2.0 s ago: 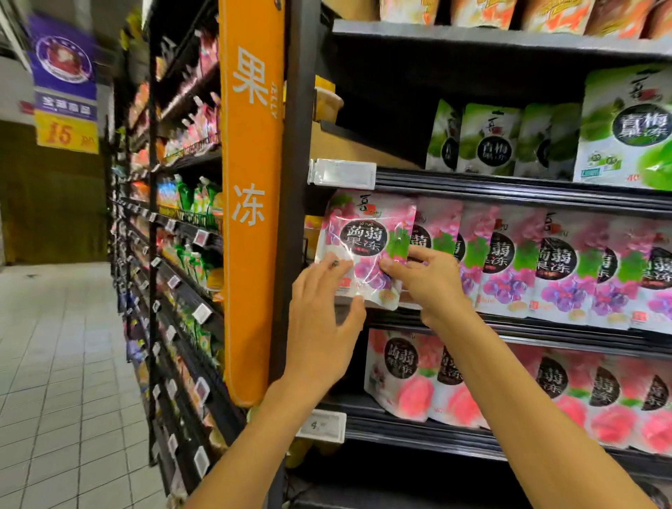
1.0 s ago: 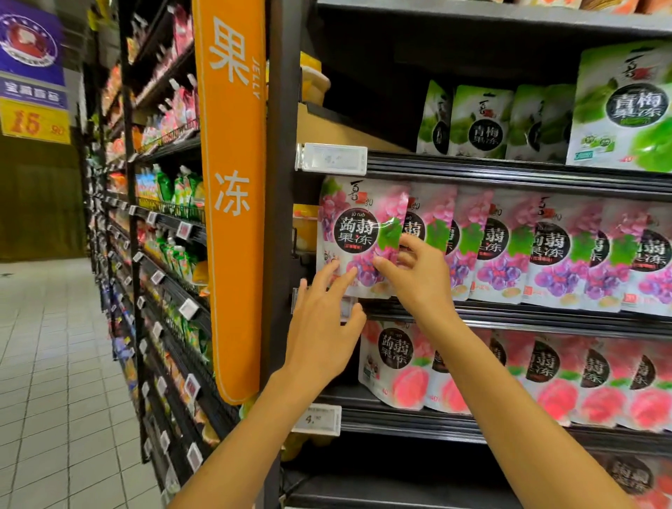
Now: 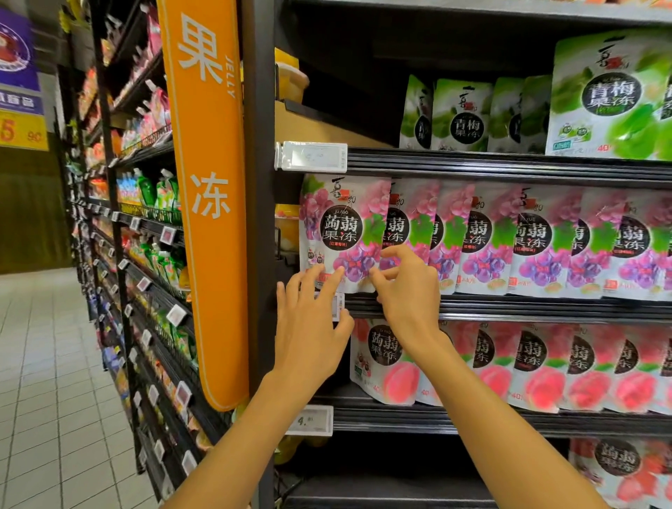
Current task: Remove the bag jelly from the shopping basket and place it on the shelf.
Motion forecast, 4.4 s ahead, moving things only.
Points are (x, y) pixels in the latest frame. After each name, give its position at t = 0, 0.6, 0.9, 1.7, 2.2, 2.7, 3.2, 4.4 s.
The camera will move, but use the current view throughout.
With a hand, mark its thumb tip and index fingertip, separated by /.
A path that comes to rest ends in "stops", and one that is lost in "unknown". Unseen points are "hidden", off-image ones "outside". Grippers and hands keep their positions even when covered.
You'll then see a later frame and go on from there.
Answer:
green plum jelly pouch: hidden hidden outside outside outside outside outside (514, 214)
left hand: (345, 303)/(340, 263) (363, 346)/(369, 326) (390, 508)/(398, 502) outside outside outside outside (539, 232)/(504, 232)
right hand: (373, 267)/(380, 252) (399, 317)/(401, 311) (461, 507)/(458, 503) outside outside outside outside outside

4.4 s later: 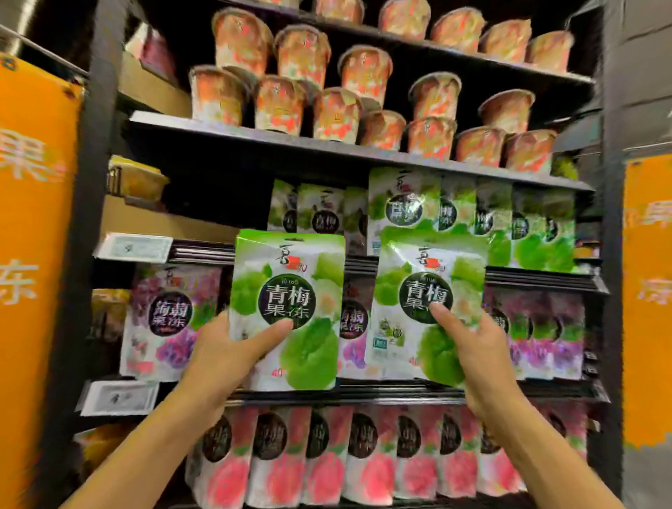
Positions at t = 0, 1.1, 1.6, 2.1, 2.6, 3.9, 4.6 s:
green plum jelly pouch: (428, 306) (369, 204) (369, 206) (366, 208) (374, 202) stops
green plum jelly pouch: (287, 309) (292, 266) (296, 273) (297, 275) (295, 275) (321, 202) (321, 207)
left hand: (290, 327)/(280, 324) (298, 277)/(292, 264) (302, 284)/(295, 273) (303, 288)/(294, 275) (301, 286)/(292, 274) (324, 236)/(324, 217) (319, 257)/(319, 233)
right hand: (430, 306)/(434, 308) (362, 200)/(371, 201) (366, 233)/(381, 226) (364, 239)/(387, 226) (381, 239)/(389, 227) (328, 203)/(335, 201) (344, 240)/(356, 245)

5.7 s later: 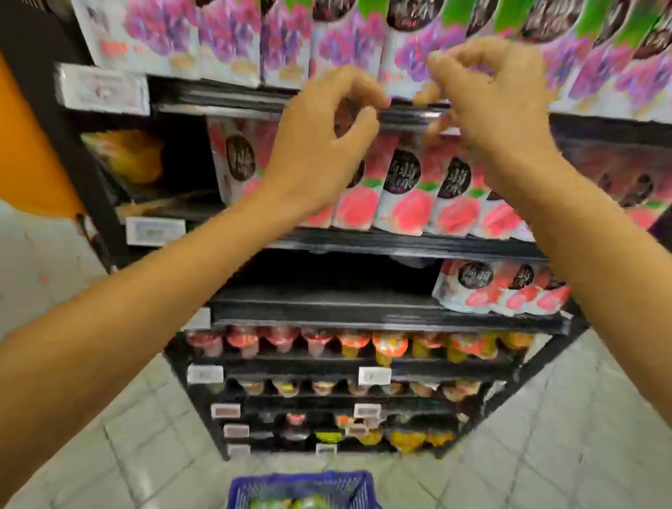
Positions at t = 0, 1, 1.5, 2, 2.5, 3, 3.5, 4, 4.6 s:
green plum jelly pouch: (312, 503) (312, 503) outside (314, 486) (333, 362) (402, 64) outside outside outside
green plum jelly pouch: (271, 504) (271, 504) outside (275, 489) (233, 364) (223, 93) outside outside outside
left hand: (366, 110)/(382, 106) outside outside outside (242, 396)/(239, 373) (208, 131)/(194, 90) outside outside outside
right hand: (430, 58)/(426, 74) outside outside outside (350, 390)/(348, 373) (390, 164)/(394, 139) outside outside outside

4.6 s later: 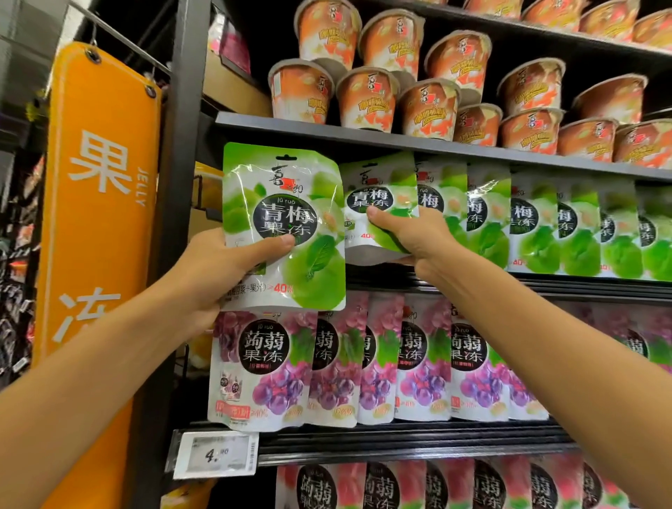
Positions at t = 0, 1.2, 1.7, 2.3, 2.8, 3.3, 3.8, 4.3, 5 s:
green plum jelly pouch: (378, 208) (381, 191) (381, 191) (381, 191) (381, 191) (381, 191) (381, 191) (381, 191) hidden
green plum jelly pouch: (285, 227) (290, 233) (311, 231) (336, 215) (312, 201) (307, 202) (315, 201) (315, 201) hidden
left hand: (294, 245)/(290, 238) (300, 253)/(296, 245) (326, 245)/(315, 239) (317, 205)/(295, 180) (333, 265)/(326, 226) (323, 275)/(324, 230) (338, 264)/(331, 237) (363, 295)/(363, 267) outside
right hand: (364, 212)/(383, 214) (378, 232)/(392, 219) (392, 228)/(405, 216) (351, 208)/(358, 208) (328, 195)/(334, 195) (332, 233)/(347, 227) (343, 237)/(354, 231) (382, 266)/(381, 262) outside

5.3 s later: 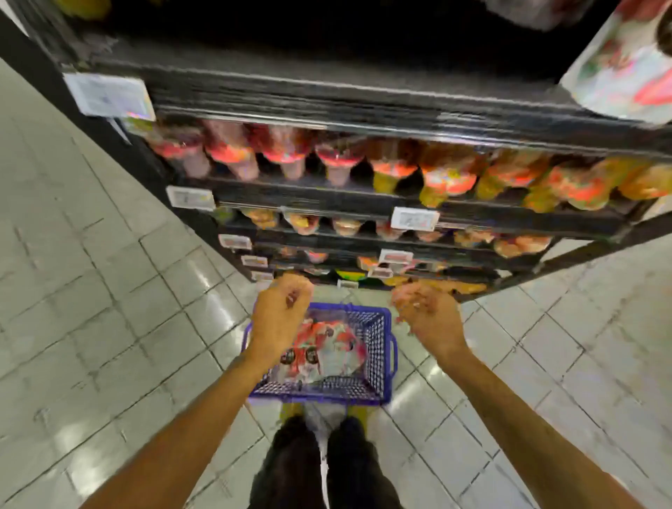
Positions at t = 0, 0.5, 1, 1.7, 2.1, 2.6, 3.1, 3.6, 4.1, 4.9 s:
red strawberry jelly pouch: (335, 346) (335, 346) (330, 333) (307, 327) (285, 268) (121, 98) outside outside outside (33, 56)
pink peach jelly pouch: (357, 348) (357, 348) (351, 346) (362, 330) (395, 263) (386, 80) outside hidden outside outside
left hand: (307, 289)/(312, 293) (306, 361)/(308, 363) (347, 342)/(329, 332) (312, 341)/(304, 332) (291, 290)/(291, 267) (178, 170)/(168, 123) outside outside (5, 80)/outside (33, 109)/(52, 61)
right hand: (397, 300)/(393, 300) (357, 352)/(355, 348) (352, 349)/(360, 344) (358, 347)/(356, 340) (386, 303)/(386, 284) (377, 154)/(388, 106) outside unknown

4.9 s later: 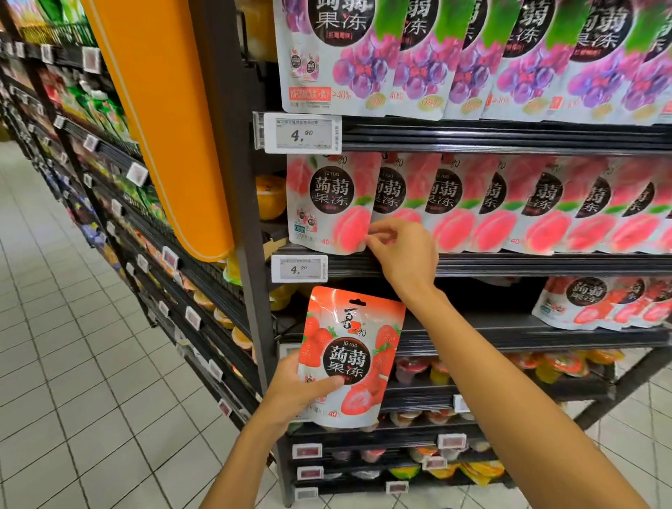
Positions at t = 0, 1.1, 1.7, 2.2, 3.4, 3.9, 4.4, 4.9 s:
red strawberry jelly pouch: (346, 358) (524, 319) (517, 300) (516, 299) (528, 293) hidden hidden hidden
left hand: (344, 381)/(335, 354) (541, 332)/(514, 306) (540, 339)/(523, 303) (538, 341)/(521, 304) (447, 451)/(454, 448) outside outside outside
right hand: (369, 234)/(370, 228) (566, 333)/(569, 322) (558, 310)/(559, 303) (559, 316)/(558, 310) (502, 419)/(501, 415) outside outside outside

